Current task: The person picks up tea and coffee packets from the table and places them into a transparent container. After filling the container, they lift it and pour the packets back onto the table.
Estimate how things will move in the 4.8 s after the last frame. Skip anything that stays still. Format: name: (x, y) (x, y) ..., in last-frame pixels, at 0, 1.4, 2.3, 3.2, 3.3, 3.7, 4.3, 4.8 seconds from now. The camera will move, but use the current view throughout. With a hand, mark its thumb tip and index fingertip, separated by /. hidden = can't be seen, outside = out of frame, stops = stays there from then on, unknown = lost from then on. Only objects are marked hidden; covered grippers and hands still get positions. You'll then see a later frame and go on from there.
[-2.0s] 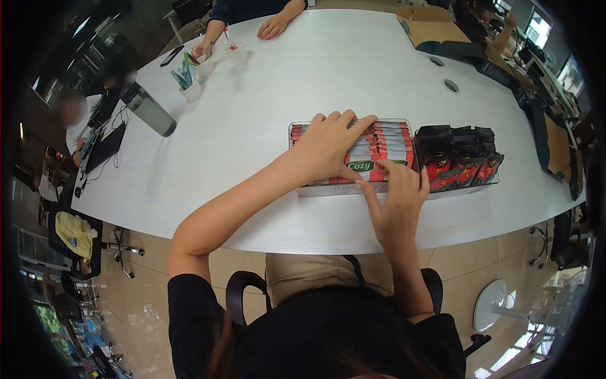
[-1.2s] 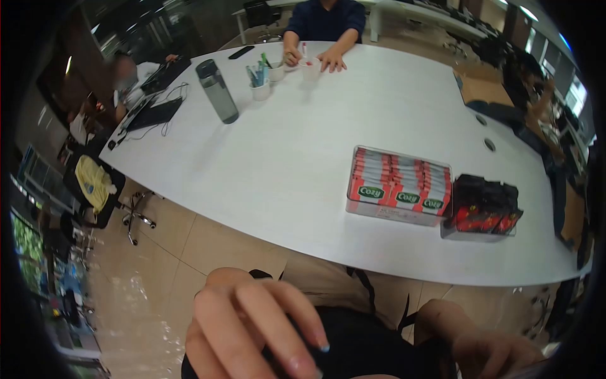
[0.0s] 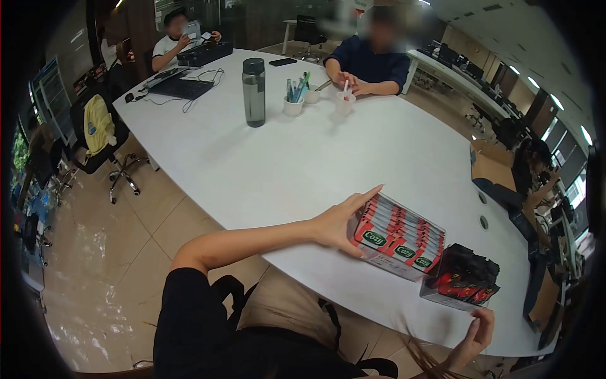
clear plastic tea container: (398, 237) (288, 173) (290, 174) (284, 172) (285, 172) (289, 173) (302, 175) (310, 180)
clear plastic coffee container: (460, 281) (451, 275) (444, 238) (431, 219) (437, 222) (470, 221) (487, 248) (486, 298)
bunch of black and red coffee packets: (466, 273) (458, 271) (449, 239) (391, 221) (379, 215) stops
bunch of pink Cozy tea packets: (400, 232) (284, 171) (284, 172) (280, 172) (280, 172) (282, 174) stops
left hand: (361, 256)/(378, 184) (279, 215)/(231, 169) (282, 216)/(233, 171) (282, 216)/(232, 172) (282, 216)/(232, 171) (280, 216)/(233, 173) (284, 219)/(232, 173) (278, 213)/(234, 172)
right hand: (478, 318)/(475, 311) (447, 319)/(497, 285) (428, 266)/(482, 255) (406, 252)/(421, 233) (415, 254)/(422, 238) (455, 259)/(450, 244) (475, 284)/(512, 281) (478, 315)/(503, 335)

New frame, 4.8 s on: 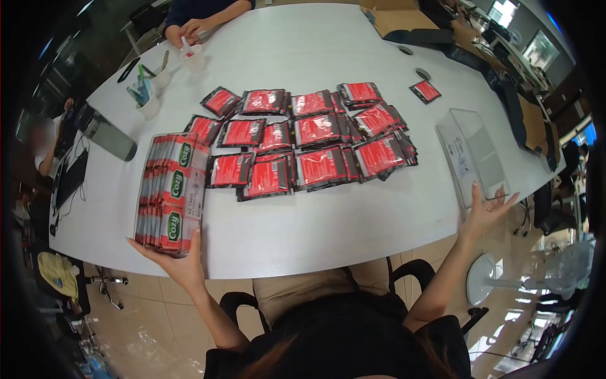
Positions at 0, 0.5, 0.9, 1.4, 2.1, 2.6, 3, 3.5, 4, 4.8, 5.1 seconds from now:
clear plastic tea container: (172, 194) (173, 193) (165, 192) (292, 109) (260, 98) (172, 131) (156, 145) (158, 153) (141, 182) (149, 196) (149, 197)
bunch of pink Cozy tea packets: (168, 192) (164, 192) (157, 190) (305, 137) (329, 130) (295, 133) stops
pink Cozy tea packet: hidden hidden hidden hidden (335, 294) (335, 294) (335, 294) (335, 294) (333, 289) (403, 158) (383, 153)
left hand: (192, 230)/(130, 236) (189, 227)/(131, 234) (182, 229)/(116, 240) (312, 158)/(310, 109) (260, 155)/(291, 132) (192, 182)/(175, 158) (170, 196)/(164, 179) (164, 203)/(172, 191) (162, 219)/(103, 222) (163, 229)/(111, 243) (186, 234)/(134, 244)
right hand: (475, 184)/(515, 192) (466, 181)/(507, 182) (467, 181)/(506, 183) (467, 181)/(506, 182) (425, 212)/(468, 180) (355, 224)/(365, 190) (378, 190)/(385, 160) (356, 260)/(356, 248) (325, 303)/(319, 281) (400, 178)/(400, 158) (395, 159)/(392, 134)

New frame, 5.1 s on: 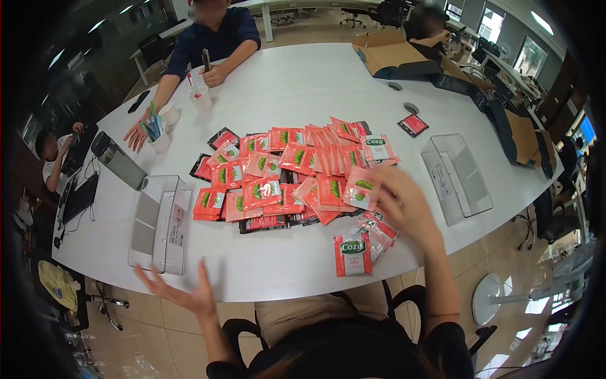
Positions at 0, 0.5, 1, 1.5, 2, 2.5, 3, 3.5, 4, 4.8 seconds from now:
bunch of black and red coffee packets: (284, 216) (284, 216) (284, 216) (284, 216) (296, 207) (294, 201) (282, 182) (279, 188) (273, 190) (278, 194)
bunch of pink Cozy tea packets: (294, 172) (294, 172) (294, 172) (294, 172) (291, 172) (287, 168) (288, 153) (280, 156) (275, 156) (279, 159)
pink Cozy tea packet: (362, 189) (360, 238) stops
black and red coffee packet: (413, 125) (415, 122) (397, 136) (395, 135) (320, 141) (314, 155) hidden hidden hidden hidden
left hand: (195, 259)/(149, 262) (353, 273)/(370, 250) (399, 219)/(414, 199) (307, 235)/(319, 204) (270, 220)/(273, 179) (263, 206)/(268, 170) (235, 179)/(233, 168) (232, 192)/(210, 164) (222, 191)/(203, 163) (239, 204)/(224, 177)
right hand: (378, 193)/(374, 171) (402, 128)/(406, 124) (397, 133)/(389, 125) (392, 136)/(397, 131) (337, 164)/(328, 141) (332, 206)/(305, 164) (341, 175)/(324, 151) (320, 111)/(310, 91) (313, 169)/(282, 127) (293, 133)/(278, 115)

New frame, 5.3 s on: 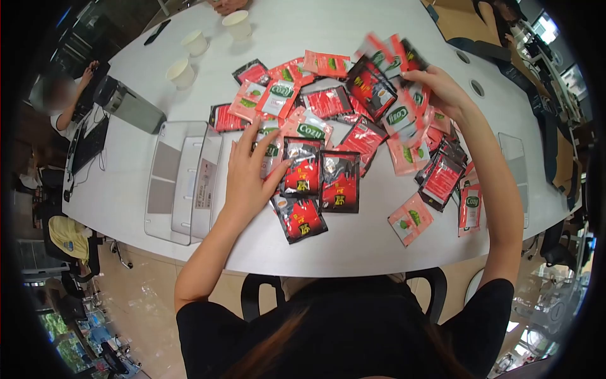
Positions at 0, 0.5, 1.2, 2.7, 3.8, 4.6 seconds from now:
bunch of black and red coffee packets: (331, 156) (347, 152) (367, 166) (374, 156) (371, 134) (374, 118)
bunch of pink Cozy tea packets: (331, 109) (365, 112) (359, 121) (367, 117) (365, 117) (377, 111)
pink Cozy tea packet: (410, 220) (410, 220) (410, 220) (410, 220) (414, 195) (422, 163)
left hand: (287, 164)/(276, 133) (281, 164)/(268, 129) (343, 151)/(324, 110) (343, 167)/(342, 127) (401, 245)/(424, 220) (404, 198)/(416, 182)
right hand: (403, 78)/(398, 74) (460, 89)/(467, 87) (422, 124)/(435, 94) (440, 204)/(433, 160) (414, 76)/(433, 57) (445, 173)/(465, 149)

